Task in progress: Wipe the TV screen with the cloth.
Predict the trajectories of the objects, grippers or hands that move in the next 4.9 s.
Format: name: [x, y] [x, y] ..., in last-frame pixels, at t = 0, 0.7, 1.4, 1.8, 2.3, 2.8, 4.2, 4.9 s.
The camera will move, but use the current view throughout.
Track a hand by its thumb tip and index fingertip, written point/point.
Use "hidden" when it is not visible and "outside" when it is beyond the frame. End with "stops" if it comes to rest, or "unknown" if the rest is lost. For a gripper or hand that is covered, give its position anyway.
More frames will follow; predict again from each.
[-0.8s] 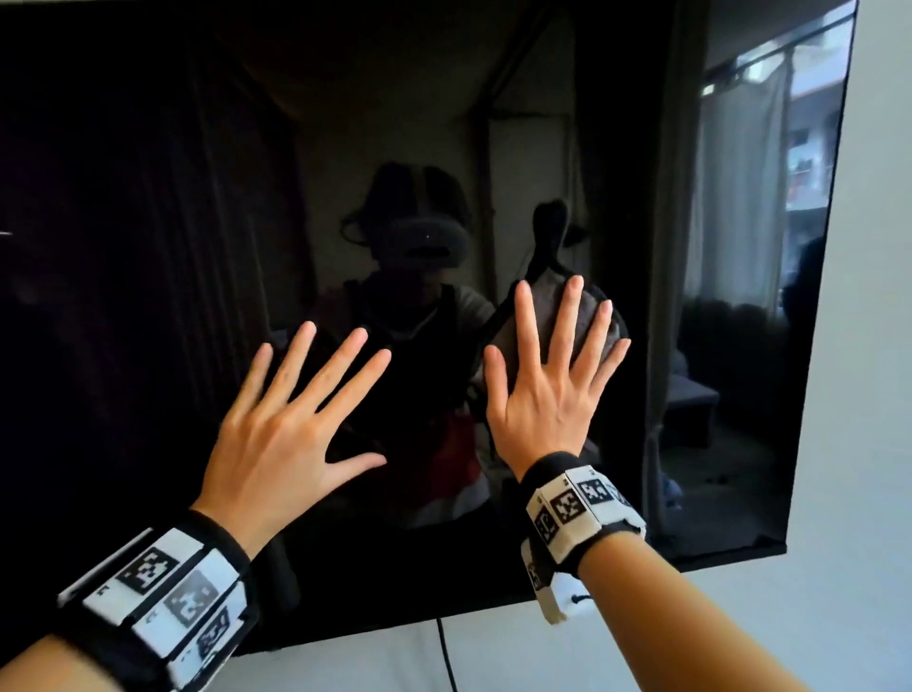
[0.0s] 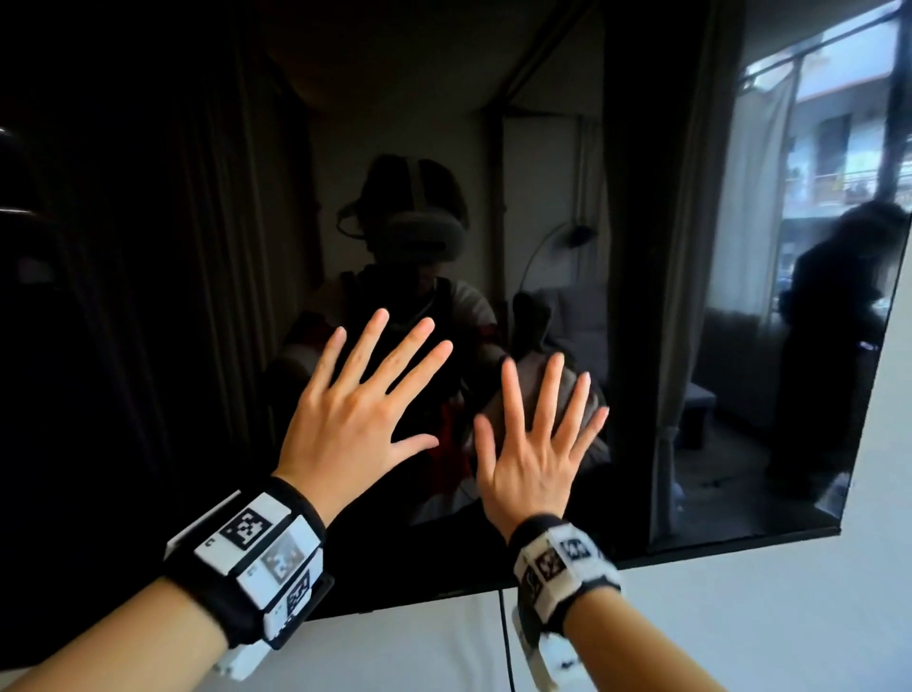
gray cloth with black trim: [542, 410] [408, 271] [344, 307] [300, 342] [258, 472] [139, 474] [55, 480] [119, 489]
left hand: [429, 438]/[436, 341] [314, 445]/[298, 327] [254, 463]/[239, 345] [192, 469]/[158, 340] [160, 490]/[130, 359] [30, 504]/outside outside [13, 630]/[11, 476]
right hand: [478, 405]/[507, 352] [352, 287]/[387, 227] [286, 329]/[314, 271] [236, 346]/[266, 285] [207, 498]/[219, 437] [86, 499]/[99, 436] [1, 490]/[21, 431] [64, 511]/[89, 454]

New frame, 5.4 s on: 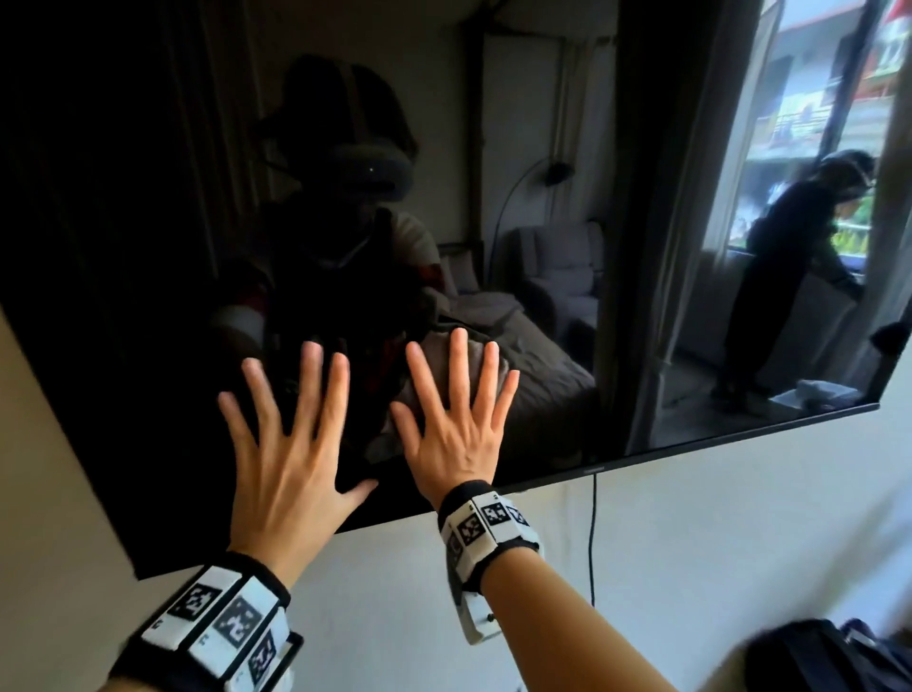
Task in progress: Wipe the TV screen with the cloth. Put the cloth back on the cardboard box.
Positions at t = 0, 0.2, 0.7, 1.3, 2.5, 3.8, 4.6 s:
gray cloth with black trim: [453, 377] [571, 348] [574, 349] [679, 345] [791, 350] [853, 335] [833, 329]
left hand: [373, 499]/[349, 364] [457, 475]/[457, 353] [516, 449]/[493, 352] [573, 452]/[574, 336] [678, 442]/[668, 312] [702, 422]/[716, 313] [708, 421]/[716, 313]
right hand: [406, 394]/[429, 340] [526, 362]/[550, 313] [527, 372]/[545, 320] [635, 356]/[664, 312] [761, 349]/[794, 311] [815, 339]/[841, 303] [798, 335]/[819, 301]

